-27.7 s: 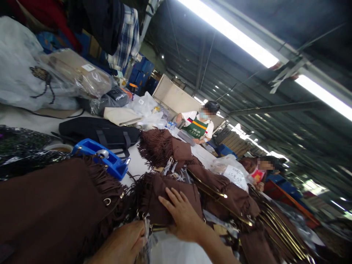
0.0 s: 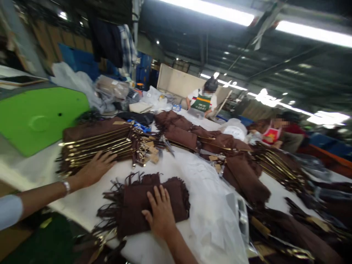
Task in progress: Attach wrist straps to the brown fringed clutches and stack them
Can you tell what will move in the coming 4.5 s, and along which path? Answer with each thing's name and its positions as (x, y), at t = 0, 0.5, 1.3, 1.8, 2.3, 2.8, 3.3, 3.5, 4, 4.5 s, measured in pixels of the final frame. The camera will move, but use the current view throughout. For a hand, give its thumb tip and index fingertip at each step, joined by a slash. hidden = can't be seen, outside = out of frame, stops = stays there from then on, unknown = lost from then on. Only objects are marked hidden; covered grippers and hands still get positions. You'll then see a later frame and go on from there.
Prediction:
brown fringed clutch with wrist strap: (151, 205) (149, 211) (156, 183) (156, 182) (159, 183) (150, 179) stops
left hand: (109, 171)/(119, 165) (131, 173)/(139, 169) (127, 187)/(137, 180) (119, 214)/(116, 210) (102, 199)/(100, 205) unknown
right hand: (145, 213)/(148, 194) (148, 216)/(151, 197) (153, 183)/(157, 172) (153, 181)/(157, 171) (153, 181)/(157, 171) (135, 198)/(140, 184) (191, 245)/(186, 234) (226, 241)/(218, 229) (228, 235)/(218, 227) (220, 212)/(216, 210)

